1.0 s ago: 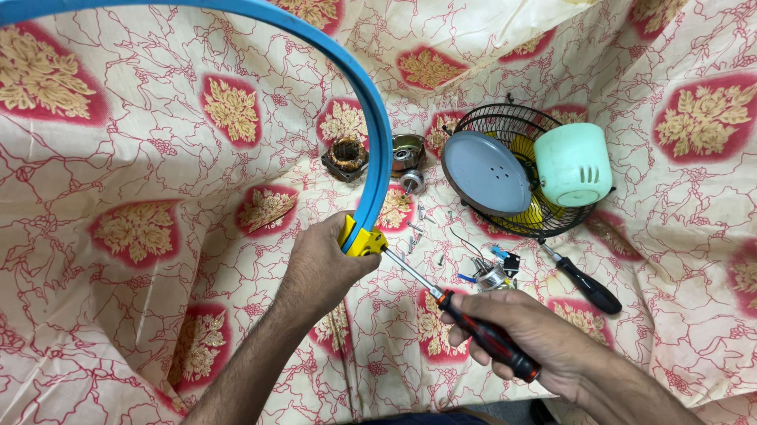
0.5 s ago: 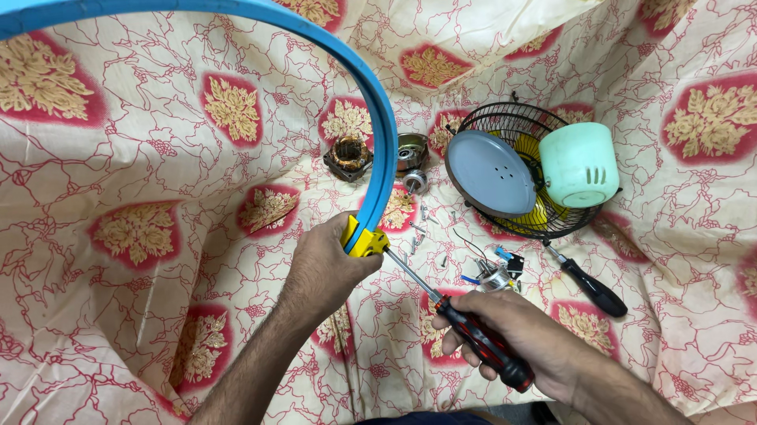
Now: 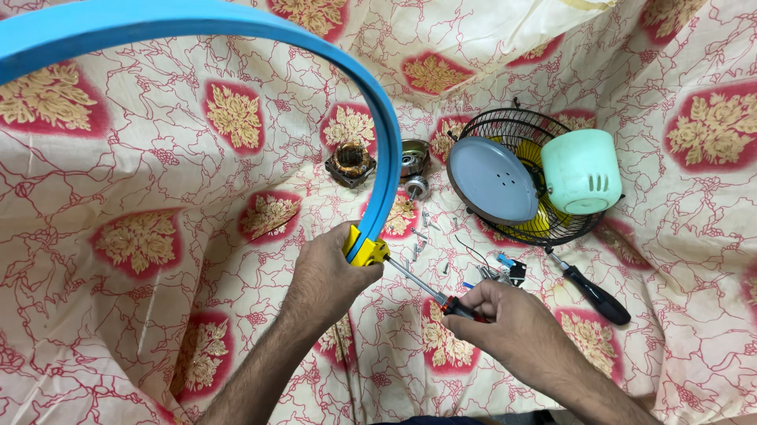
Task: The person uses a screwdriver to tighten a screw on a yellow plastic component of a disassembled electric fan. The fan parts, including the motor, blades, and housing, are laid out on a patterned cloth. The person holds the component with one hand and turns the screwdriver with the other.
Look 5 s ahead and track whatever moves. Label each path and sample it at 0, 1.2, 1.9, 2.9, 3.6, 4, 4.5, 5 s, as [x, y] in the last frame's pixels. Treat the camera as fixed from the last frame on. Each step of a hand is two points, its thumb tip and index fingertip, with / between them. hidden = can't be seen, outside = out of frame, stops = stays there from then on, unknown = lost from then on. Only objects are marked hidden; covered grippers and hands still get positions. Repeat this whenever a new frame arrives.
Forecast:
blue curved fan frame with yellow bracket: [386, 132] [370, 131] [378, 130] [376, 132] [345, 140] [334, 146] [339, 149] [413, 166]
red and black screwdriver: [452, 306] [468, 315] [462, 319] [464, 316] [482, 324] [492, 335] [491, 340] [514, 332]
left hand: [379, 269]/[363, 248] [377, 260]/[361, 238] [376, 263]/[360, 245] [374, 258]/[358, 239] [377, 257]/[367, 234] [378, 252]/[367, 233] [378, 260]/[367, 232] [428, 304]/[398, 237]
right hand: [446, 322]/[466, 325] [473, 290]/[460, 314] [449, 288]/[443, 323] [459, 290]/[438, 316] [473, 294]/[445, 318] [486, 297]/[456, 331] [483, 301]/[454, 336] [509, 296]/[487, 328]

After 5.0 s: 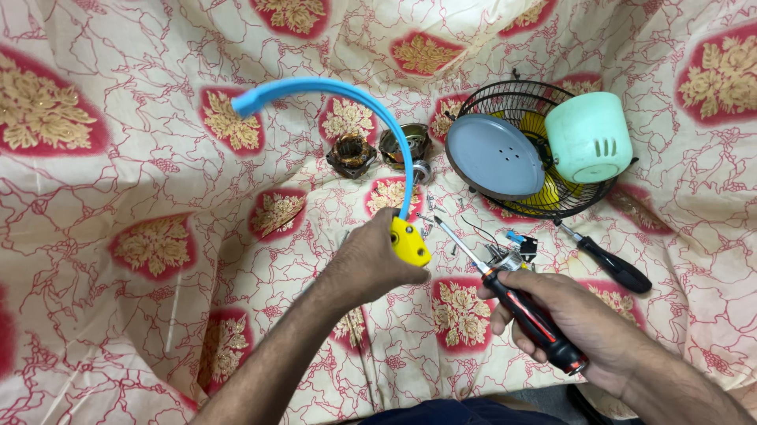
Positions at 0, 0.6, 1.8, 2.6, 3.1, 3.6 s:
blue curved fan frame with yellow bracket: [403, 148] [243, 134] [389, 131] [366, 137] [361, 128] [373, 123]
red and black screwdriver: [512, 302] [513, 295] [536, 254] [501, 295] [483, 296] [463, 300]
left hand: [426, 281]/[396, 219] [266, 192]/[268, 118] [442, 220]/[416, 194] [420, 247]/[376, 219] [397, 247]/[357, 222] [383, 245]/[347, 211]
right hand: [505, 267]/[486, 300] [504, 260]/[492, 296] [530, 239]/[534, 271] [483, 269]/[498, 314] [474, 265]/[455, 300] [449, 269]/[457, 318]

